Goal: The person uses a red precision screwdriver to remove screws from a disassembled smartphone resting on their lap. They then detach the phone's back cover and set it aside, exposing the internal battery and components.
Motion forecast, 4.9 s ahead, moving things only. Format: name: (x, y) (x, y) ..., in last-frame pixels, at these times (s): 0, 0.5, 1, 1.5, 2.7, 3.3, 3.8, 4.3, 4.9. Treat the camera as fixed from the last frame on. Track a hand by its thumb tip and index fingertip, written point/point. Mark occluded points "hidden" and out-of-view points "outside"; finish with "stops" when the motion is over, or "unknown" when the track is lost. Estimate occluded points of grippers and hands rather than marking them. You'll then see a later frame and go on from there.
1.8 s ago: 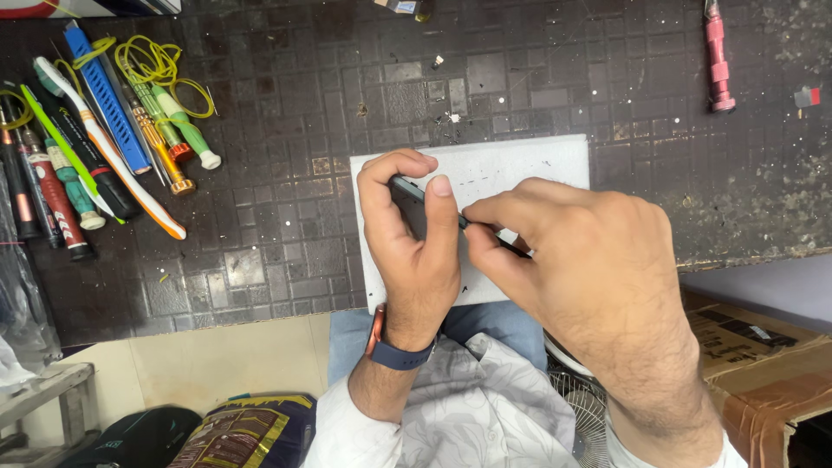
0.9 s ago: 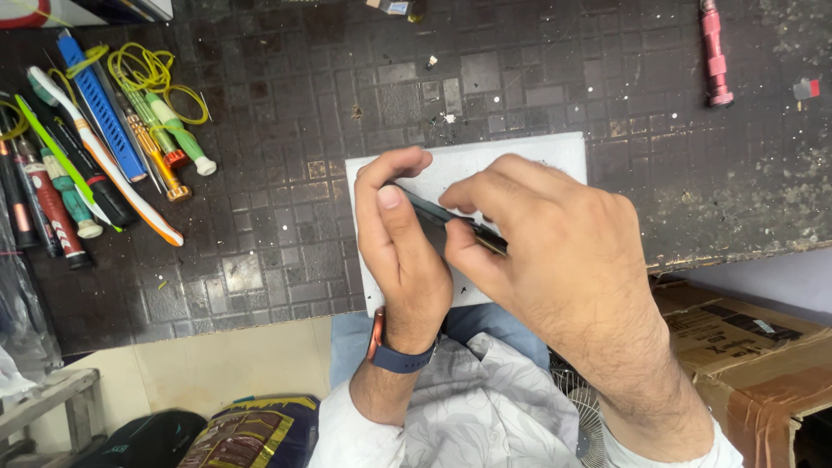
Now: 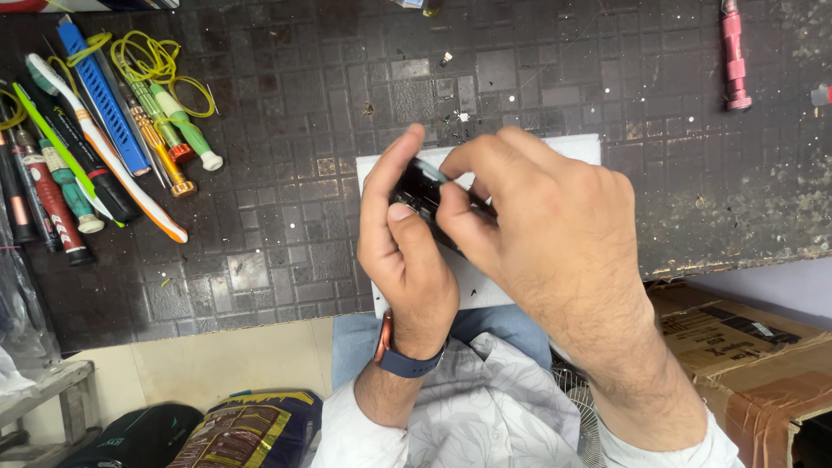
smartphone body with yellow-edged battery: (455, 242) (471, 258) (472, 259) (471, 259) (461, 267) (461, 263) (461, 251) stops
black phone back cover frame: (473, 208) (495, 209) (515, 211) (509, 209) (525, 190) (581, 30) (564, 10) stops
left hand: (396, 198)/(409, 148) (394, 210)/(410, 158) (388, 215)/(404, 172) (378, 207)/(412, 216) (404, 237)/(384, 207) (405, 232)/(389, 209) (405, 225)/(390, 201) stops
right hand: (446, 185)/(458, 175) (495, 206)/(514, 168) (524, 212)/(539, 176) (529, 201)/(537, 187) (570, 163)/(569, 164) outside (527, 72)/(532, 44) (440, 192)/(424, 178) (443, 200)/(437, 185)

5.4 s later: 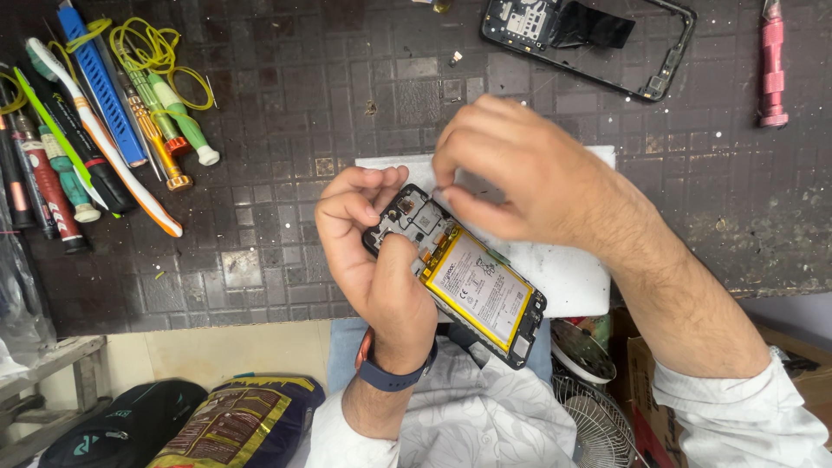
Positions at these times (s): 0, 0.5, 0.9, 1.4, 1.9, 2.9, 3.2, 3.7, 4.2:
black phone back cover frame: (588, 32) (588, 32) (581, 33) (593, 57) stops
left hand: (402, 239)/(374, 211) (401, 239)/(376, 212) (400, 242)/(377, 212) (384, 231)/(373, 211) (373, 225)/(373, 211) (385, 220)/(384, 203) stops
right hand: (449, 198)/(453, 181) (564, 24)/(570, 23) (584, 59)/(607, 13) (553, 83)/(584, 22) (428, 227)/(414, 191) (416, 235)/(410, 207) (414, 220)/(410, 201) (418, 232)/(417, 210) (419, 235)/(421, 208)

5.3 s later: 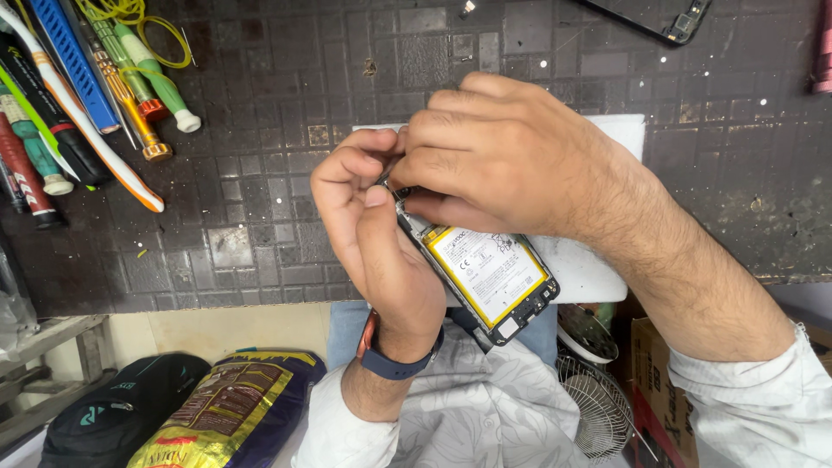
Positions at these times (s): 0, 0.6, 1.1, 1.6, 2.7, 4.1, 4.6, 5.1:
right hand: (410, 213)/(412, 179) (411, 201)/(418, 175) (419, 195)/(415, 166) (418, 198)/(417, 172) (406, 196)/(409, 166) (421, 165)/(427, 151) (408, 199)/(415, 170) (416, 189)/(412, 158)

